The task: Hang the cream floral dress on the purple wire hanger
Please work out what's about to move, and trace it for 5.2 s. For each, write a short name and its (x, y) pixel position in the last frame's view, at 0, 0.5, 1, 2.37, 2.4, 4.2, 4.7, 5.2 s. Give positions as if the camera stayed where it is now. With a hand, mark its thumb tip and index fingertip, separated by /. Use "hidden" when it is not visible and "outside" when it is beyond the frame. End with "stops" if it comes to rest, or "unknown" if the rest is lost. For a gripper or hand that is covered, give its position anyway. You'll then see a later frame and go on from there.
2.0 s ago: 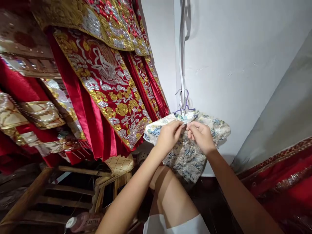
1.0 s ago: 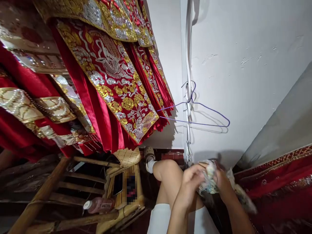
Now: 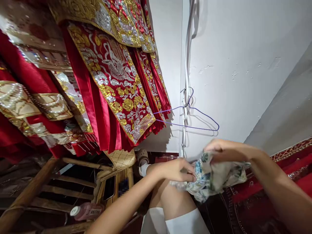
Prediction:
cream floral dress: (212, 175) (199, 164) (193, 156) (190, 155) (191, 155) hidden (183, 145) (185, 151)
purple wire hanger: (186, 115) (186, 115) (186, 115) (202, 121) (201, 121) hidden hidden (191, 116)
left hand: (195, 182)/(193, 186) (200, 177)/(195, 162) (176, 162)/(173, 163) (170, 112)/(175, 114) (173, 112)/(178, 113) unknown
right hand: (207, 163)/(212, 164) (199, 138)/(192, 131) (207, 136)/(203, 135) (209, 141)/(205, 143) (208, 141)/(203, 143) (217, 208)/(187, 165) (200, 189)/(186, 184) (194, 175)/(192, 182)

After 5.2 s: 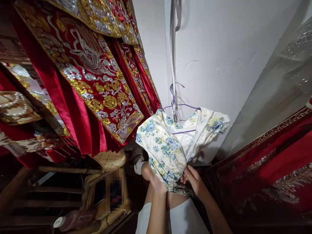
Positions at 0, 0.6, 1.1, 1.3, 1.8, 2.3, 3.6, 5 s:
cream floral dress: (175, 146) (175, 143) (178, 141) (179, 142) (179, 144) (175, 137) (177, 148) hidden
left hand: (157, 165)/(171, 157) (170, 171)/(167, 168) (185, 174)/(186, 179) (186, 172)/(186, 177) (174, 120)/(176, 121) (141, 137)/(143, 133) (153, 153)/(149, 156) unknown
right hand: (183, 168)/(181, 175) (186, 167)/(190, 175) (183, 135)/(182, 141) (182, 116)/(180, 121) (178, 125)/(177, 131) (183, 159)/(184, 166) (187, 123)/(181, 118) unknown

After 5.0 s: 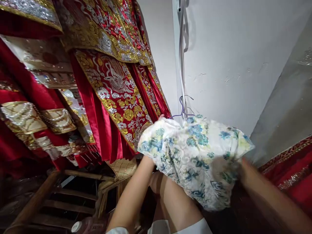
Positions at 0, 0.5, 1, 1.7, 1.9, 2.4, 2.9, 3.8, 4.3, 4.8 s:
cream floral dress: hidden (191, 152) (181, 156) (188, 146) (185, 140) (191, 151) (186, 150) (193, 151) (190, 144) (196, 166)
purple wire hanger: hidden (185, 117) (149, 130) (194, 115) (185, 110) (187, 122) stops

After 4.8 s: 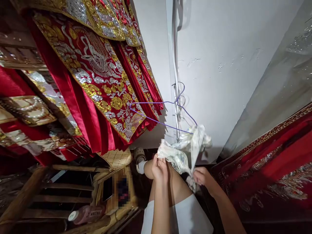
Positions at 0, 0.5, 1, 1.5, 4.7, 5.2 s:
cream floral dress: (188, 151) (188, 159) (191, 151) (176, 147) (173, 162) (180, 141)
left hand: (157, 152)/(158, 155) (195, 163)/(200, 170) (174, 147)/(169, 155) (147, 150)/(149, 148) unknown
right hand: (189, 170)/(196, 179) (188, 143)/(186, 158) (195, 129)/(198, 126) (188, 126)/(182, 122) (204, 176)/(185, 144) (202, 162)/(189, 162)

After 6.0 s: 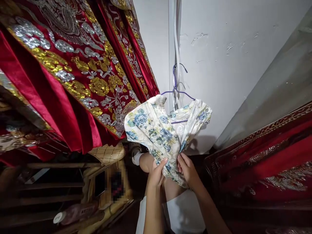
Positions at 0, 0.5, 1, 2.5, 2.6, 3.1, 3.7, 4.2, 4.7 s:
cream floral dress: (166, 138) (174, 135) (179, 129) (184, 133) (182, 128) (180, 139) (189, 157) (197, 170) (177, 146)
left hand: (167, 158)/(165, 151) (173, 156)/(171, 152) (182, 162)/(175, 150) (176, 112)/(178, 112) (150, 104)/(153, 104) unknown
right hand: (177, 155)/(179, 166) (179, 160)/(183, 169) (187, 160)/(186, 166) (180, 119)/(182, 126) (179, 125)/(184, 132) (184, 167)/(188, 176) (197, 146)/(185, 150) (185, 161)/(186, 162) unknown

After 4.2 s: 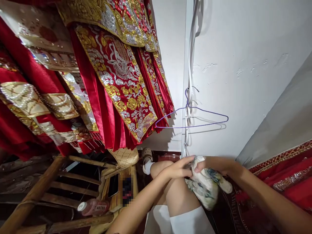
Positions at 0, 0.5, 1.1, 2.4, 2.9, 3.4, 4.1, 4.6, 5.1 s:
cream floral dress: (206, 182) (188, 157) (188, 152) (202, 142) (194, 146) (188, 149) (190, 141) (187, 142) (179, 140)
purple wire hanger: (191, 116) (191, 116) (191, 116) (190, 107) (190, 110) (157, 125) (200, 111) (189, 110) (189, 110)
left hand: (192, 174)/(200, 165) (162, 153)/(163, 155) (157, 132)/(163, 128) unknown

